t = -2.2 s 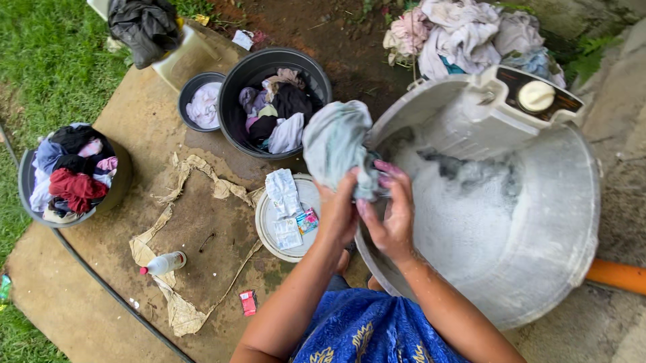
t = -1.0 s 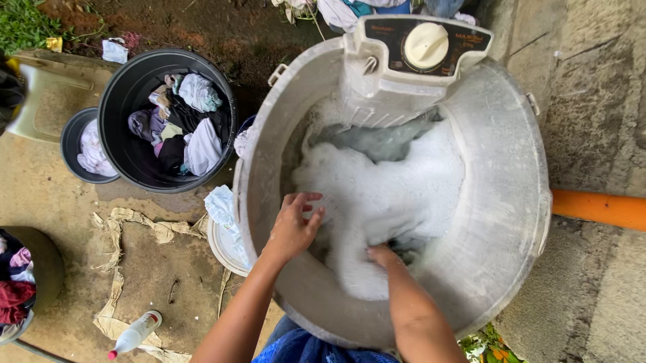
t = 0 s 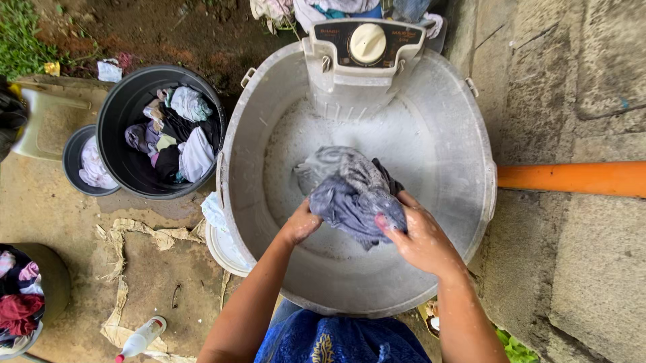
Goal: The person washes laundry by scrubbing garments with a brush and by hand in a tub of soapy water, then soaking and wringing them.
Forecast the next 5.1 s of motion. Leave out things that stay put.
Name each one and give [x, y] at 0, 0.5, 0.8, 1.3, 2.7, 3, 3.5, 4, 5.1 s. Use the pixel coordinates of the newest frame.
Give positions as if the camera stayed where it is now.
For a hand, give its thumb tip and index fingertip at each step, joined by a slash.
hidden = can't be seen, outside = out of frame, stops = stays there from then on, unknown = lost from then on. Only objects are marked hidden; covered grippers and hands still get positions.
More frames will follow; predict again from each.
heather gray garment: [351, 197] [365, 188] [385, 194] [462, 162] [337, 231] [340, 221] [348, 213] [298, 206] [332, 220]
left hand: [330, 207]/[330, 195] [298, 191]/[298, 190] [278, 174]/[283, 169] [277, 165]/[285, 170] [317, 224]/[313, 205] [331, 228]/[320, 197] [283, 193]/[293, 174] [272, 229]/[281, 220] [365, 262]/[365, 230]
right hand: [375, 221]/[374, 209] [416, 189]/[410, 183] [487, 219]/[477, 209] outside [334, 222]/[339, 217] [356, 213]/[339, 197] [418, 226]/[416, 202] [309, 215]/[326, 189] [328, 190]/[335, 194]

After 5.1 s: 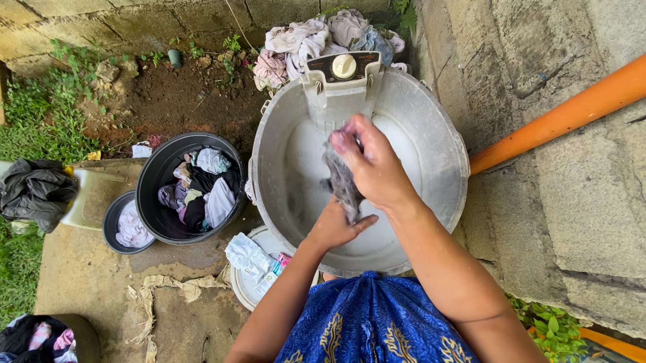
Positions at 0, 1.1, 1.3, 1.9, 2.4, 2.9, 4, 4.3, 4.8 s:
heather gray garment: [342, 176] [332, 190] [355, 210] [339, 149] [337, 194] [316, 142] [337, 155] [315, 172] [344, 185]
left hand: [375, 219]/[370, 194] [313, 187]/[333, 185] [345, 189]/[350, 189] [211, 165]/[239, 159] [274, 183]/[322, 184] [210, 132]/[331, 99] [298, 145]/[319, 142] [292, 157]/[304, 148] [327, 172]/[341, 178]
right hand: [335, 139]/[341, 144] [325, 171]/[333, 173] [350, 173]/[356, 177] [457, 49]/[469, 69] [340, 124]/[346, 123] [325, 172]/[353, 141] [376, 124]/[363, 102] [342, 191]/[344, 182] [332, 153]/[338, 150]

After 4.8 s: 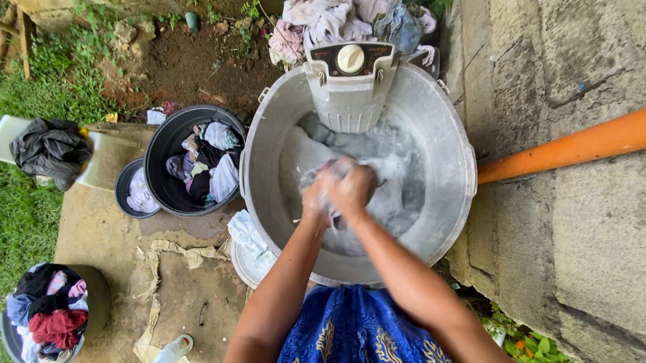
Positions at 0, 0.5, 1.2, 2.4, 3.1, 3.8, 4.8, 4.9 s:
heather gray garment: [343, 192] [340, 176] [325, 239] [344, 208] [278, 180] [329, 203] [344, 207] [338, 210]
left hand: [329, 173]/[343, 180] [263, 170]/[291, 167] [340, 258]/[331, 269] [328, 193]/[337, 203] [231, 152]/[262, 153] [336, 189]/[325, 198] [321, 184]/[333, 190] [324, 187]/[329, 195]
right hand: [331, 160]/[338, 156] [404, 133]/[403, 136] [371, 239]/[379, 240] [346, 177]/[346, 181] [327, 179]/[326, 168] [327, 193]/[332, 206] [306, 187]/[313, 182] [339, 173]/[340, 174]

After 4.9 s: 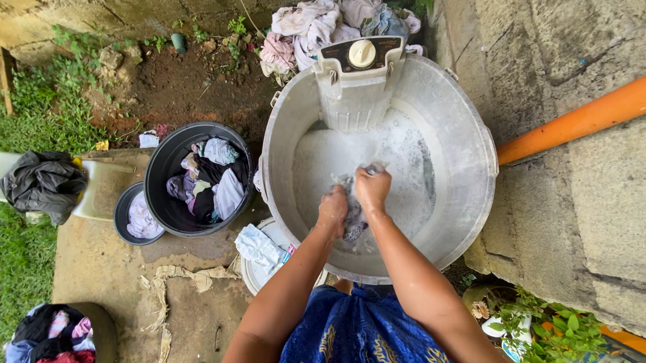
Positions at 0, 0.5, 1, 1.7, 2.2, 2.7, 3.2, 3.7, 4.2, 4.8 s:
heather gray garment: [354, 207] [347, 190] [311, 178] [350, 177] [348, 201] [339, 188] [254, 112] [330, 165] [341, 163] [328, 194]
left hand: [337, 187]/[342, 194] [353, 196]/[347, 177] [287, 171]/[293, 168] [335, 159]/[348, 167] [319, 179]/[343, 186] [329, 177]/[333, 183] [207, 90]/[236, 77] [340, 226]/[326, 202] [320, 141]/[343, 137] [329, 184]/[341, 185]
right hand: [354, 168]/[354, 169] [348, 167]/[352, 176] [340, 198]/[346, 176] [366, 148]/[349, 136] [302, 217]/[311, 209] [353, 167]/[357, 171] [336, 194]/[334, 177] [329, 129]/[322, 133] [345, 166]/[355, 146] [307, 229]/[315, 213]

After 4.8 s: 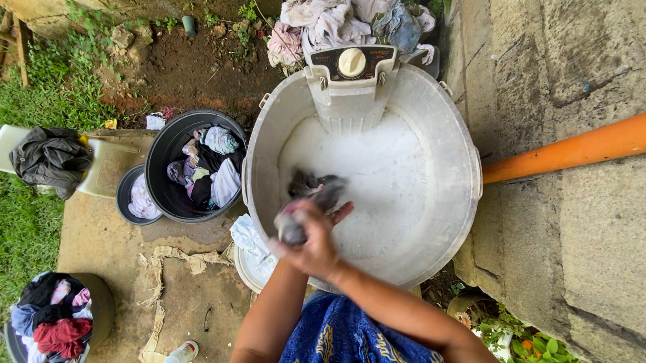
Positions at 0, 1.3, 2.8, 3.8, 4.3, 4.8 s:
heather gray garment: [311, 202] [314, 188] [326, 177] [313, 210] [314, 205] [333, 188]
left hand: [315, 189]/[327, 191] [277, 178]/[279, 169] [306, 192]/[291, 204] [279, 172]/[304, 175] [321, 174]/[318, 182] [309, 167]/[315, 171]
right hand: [283, 240]/[292, 224] [372, 173]/[356, 174] [357, 170]/[365, 162] [313, 218]/[318, 192] [310, 202]/[313, 200] [307, 194]/[321, 167]

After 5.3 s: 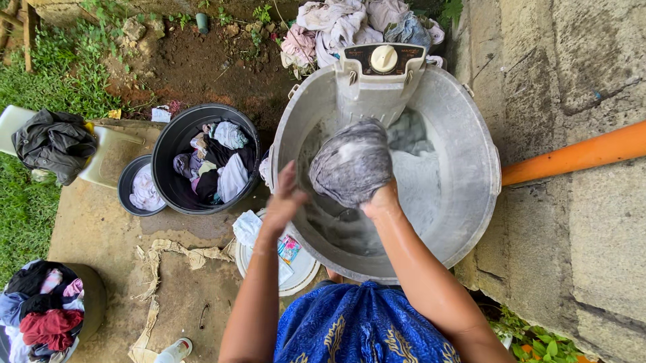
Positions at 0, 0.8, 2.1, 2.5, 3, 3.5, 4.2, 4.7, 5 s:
heather gray garment: [351, 163] [345, 178] [359, 169] [362, 190] [367, 196] [357, 194] [357, 152] [154, 136] [172, 150]
left hand: [305, 195]/[290, 158] [344, 176]/[333, 163] [324, 169]/[347, 162] [340, 165]/[356, 165] [358, 188]/[351, 171] [359, 164]/[370, 170] [309, 167]/[336, 161] [140, 153]/[147, 151] [180, 161]/[180, 178]
right hand: [376, 151]/[361, 142] [388, 199]/[382, 180] [400, 169]/[375, 156] [400, 175]/[385, 179] [395, 177]/[380, 172] [358, 199]/[371, 184] [393, 136]/[389, 140] [280, 170]/[275, 153] [351, 185]/[348, 185]

